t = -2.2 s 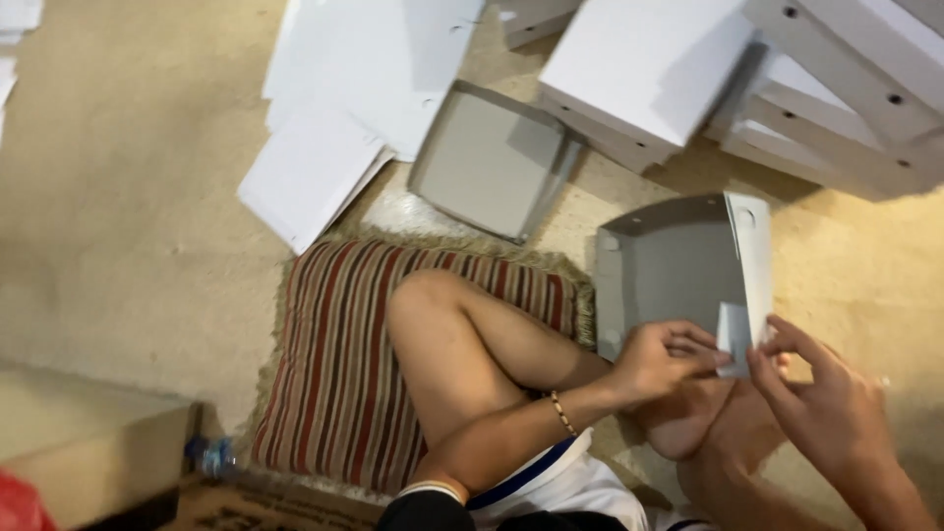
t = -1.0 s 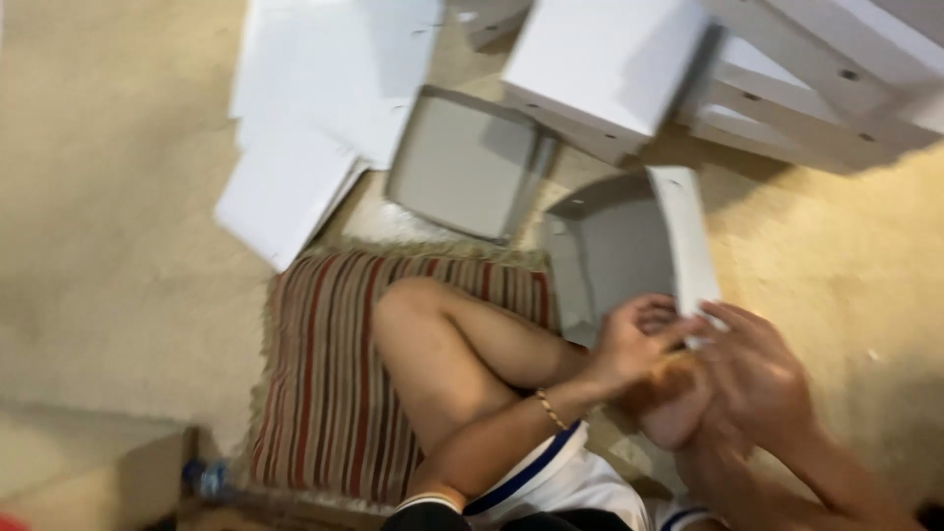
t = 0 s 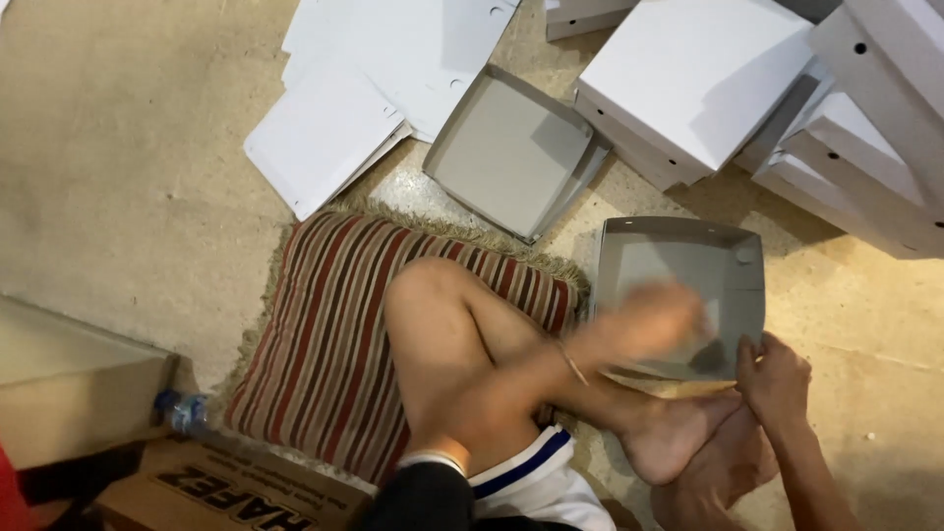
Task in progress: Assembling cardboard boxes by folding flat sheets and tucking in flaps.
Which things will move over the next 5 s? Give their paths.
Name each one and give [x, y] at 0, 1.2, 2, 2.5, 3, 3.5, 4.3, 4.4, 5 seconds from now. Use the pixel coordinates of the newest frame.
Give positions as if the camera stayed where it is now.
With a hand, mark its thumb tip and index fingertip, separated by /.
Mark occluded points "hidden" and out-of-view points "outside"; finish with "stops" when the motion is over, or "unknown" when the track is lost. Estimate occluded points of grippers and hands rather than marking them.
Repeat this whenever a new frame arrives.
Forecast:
grey-lined cardboard box base: [681, 292] [680, 356] [680, 356] [680, 356] [680, 356] [680, 356] [690, 348] [691, 347] [702, 347]
white cardboard box lid: [509, 152] [529, 203] [730, 332] [709, 295] [704, 287] [714, 284] [721, 276] stops
left hand: [703, 328]/[682, 334] [426, 306]/[385, 273] [652, 281]/[663, 242] [662, 271]/[652, 225] [658, 248]/[640, 217] [647, 300]/[618, 294] [643, 288]/[622, 287] [647, 287]/[625, 286] [659, 298]/[626, 300]
right hand: [747, 341]/[756, 371] [812, 354]/[800, 337] [827, 388]/[842, 366] [766, 366]/[798, 354] [760, 349]/[791, 341] [762, 364]/[770, 367] [764, 361]/[773, 358] [768, 359]/[775, 358] [777, 363]/[781, 361]

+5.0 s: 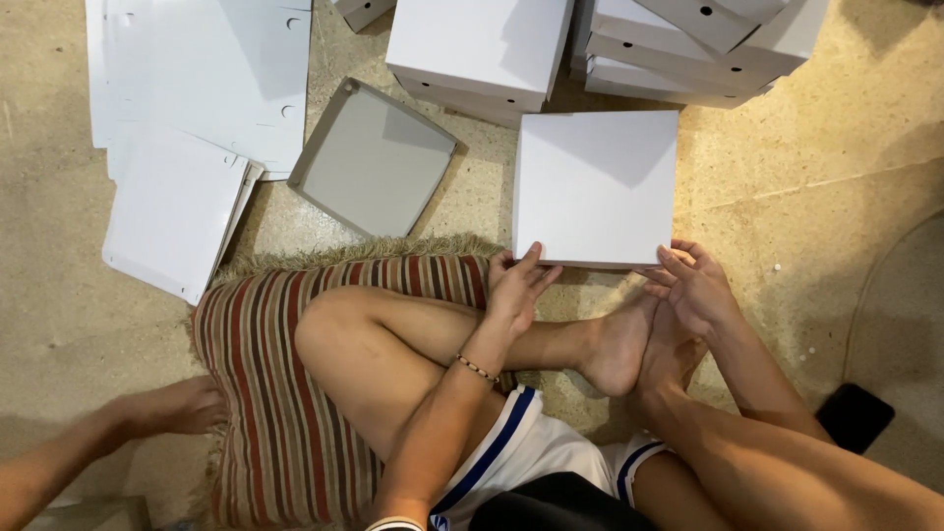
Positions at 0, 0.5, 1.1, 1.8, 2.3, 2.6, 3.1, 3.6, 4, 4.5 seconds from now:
grey-lined cardboard box base: [593, 265] [596, 267] [582, 300] [584, 304] hidden hidden hidden [417, 144] [457, 88] [457, 88]
white cardboard box lid: [596, 187] [596, 188] [582, 224] [583, 227] [591, 224] [604, 225] [468, 219] [405, 31] outside outside
left hand: [536, 240]/[516, 252] [540, 242]/[499, 200] [524, 271]/[499, 221] [525, 274]/[499, 224] [544, 268]/[506, 211] [520, 279]/[474, 213] [443, 302]/[369, 287] [375, 91]/[298, 122] [375, 79]/[354, 92] [331, 223]/[337, 229]
right hand: [663, 248]/[669, 244] [666, 221]/[691, 203] [646, 176]/[660, 155] [646, 167]/[648, 158] [643, 205]/[650, 194] [675, 237]/[686, 199] [552, 291]/[579, 208] [617, 282]/[621, 246] [615, 285]/[621, 248] [614, 286]/[614, 256]

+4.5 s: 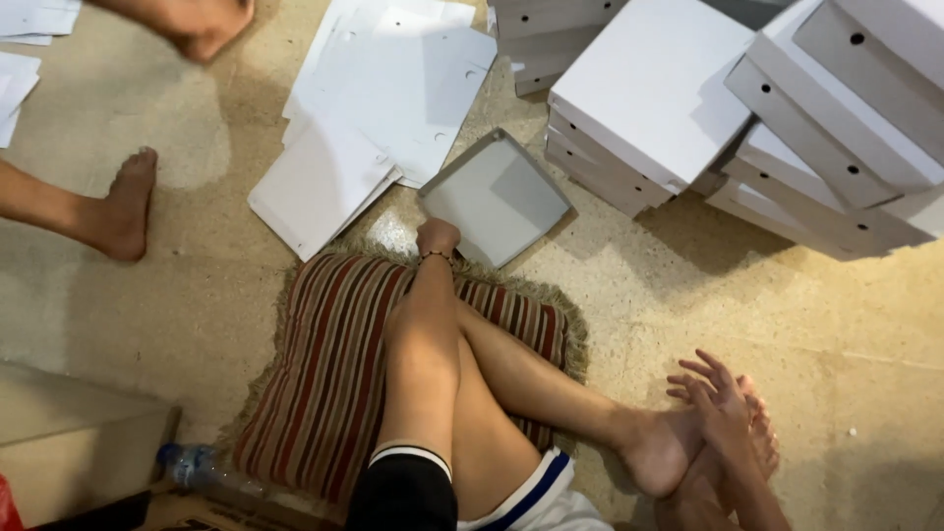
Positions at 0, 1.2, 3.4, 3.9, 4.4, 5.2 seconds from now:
grey-lined cardboard box lid: [494, 199] [613, 363] [866, 366] stops
die-cut cardboard box sheet: [406, 91] [406, 91] [406, 74] outside [402, 308] [450, 343]
left hand: [447, 233]/[449, 239] [550, 315]/[550, 306] [420, 127]/[418, 102] outside [244, 297]/[264, 290] [364, 445]/[319, 398]
right hand: [691, 376]/[697, 349] [745, 328]/[745, 320] unknown

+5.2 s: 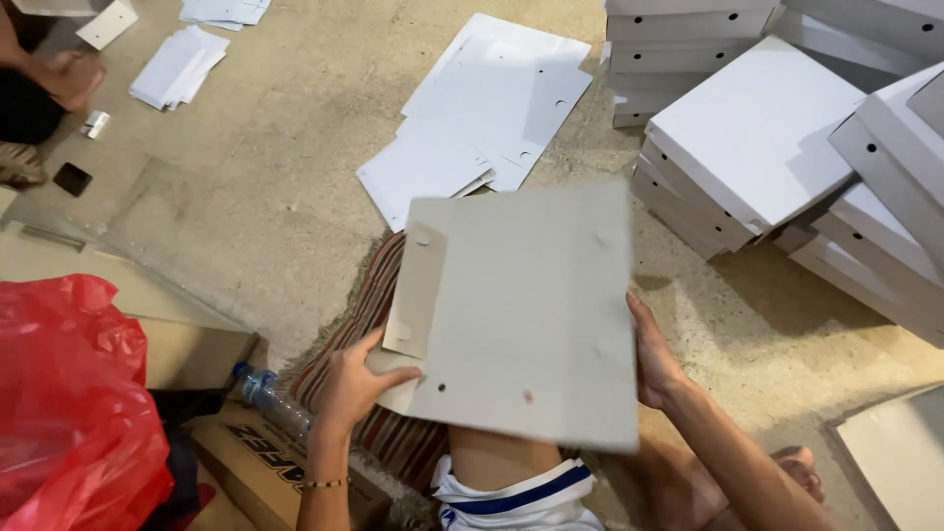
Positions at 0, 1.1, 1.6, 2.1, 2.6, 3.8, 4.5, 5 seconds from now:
die-cut cardboard box sheet: [513, 313] [754, 369] [753, 370] [739, 363] [730, 363] [729, 350] stops
left hand: [421, 378]/[392, 332] [637, 343]/[634, 323] [641, 349]/[647, 333] [798, 521]/[801, 459] [781, 483]/[779, 480] [773, 435]/[751, 421] [776, 436]/[749, 425] [777, 437]/[753, 431]
right hand: [628, 287]/[614, 296] [859, 400]/[874, 384] [868, 502]/[871, 500] [820, 491]/[824, 494] [819, 462]/[812, 465] [767, 452]/[780, 437] stops

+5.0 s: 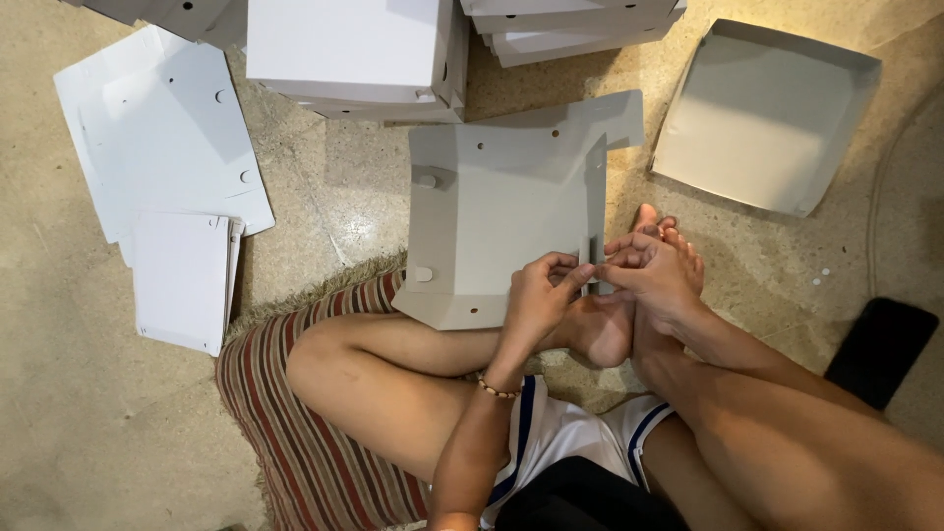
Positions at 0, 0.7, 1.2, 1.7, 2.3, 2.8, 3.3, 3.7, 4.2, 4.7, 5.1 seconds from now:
die-cut cardboard box sheet: [509, 218] [507, 220] [506, 219] [518, 227] [506, 223] [481, 250] [512, 232] [479, 257] stops
left hand: [592, 266]/[580, 267] [591, 275]/[582, 263] [599, 272]/[590, 257] [602, 316]/[600, 293] [610, 133]/[618, 119] [562, 223]/[562, 208] [569, 216]/[580, 201] [549, 233]/[547, 211] [555, 233]/[557, 209] stops
right hand: [596, 272]/[606, 252] [595, 265]/[605, 249] [618, 280]/[596, 255] [602, 213]/[615, 190] [616, 231]/[609, 213] unknown

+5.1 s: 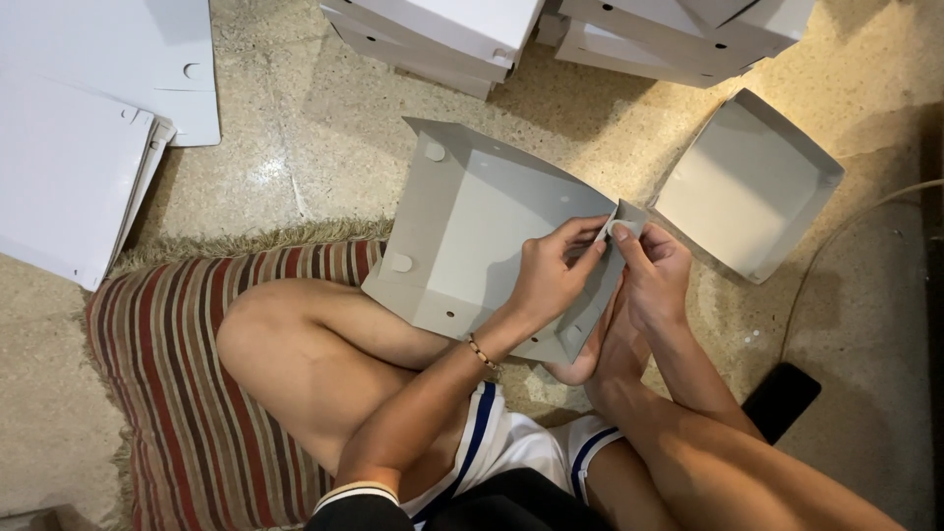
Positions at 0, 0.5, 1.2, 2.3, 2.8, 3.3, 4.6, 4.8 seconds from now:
left hand: [601, 238]/[610, 218] [608, 246]/[614, 228] [600, 240]/[604, 228] [616, 248]/[621, 224] [606, 252]/[607, 233] stops
right hand: [611, 222]/[611, 230] [616, 223]/[616, 232] [621, 221]/[622, 230] [621, 228]/[629, 231] [614, 238]/[629, 245] [616, 243]/[631, 248] [614, 241]/[625, 244] [622, 238]/[628, 241]

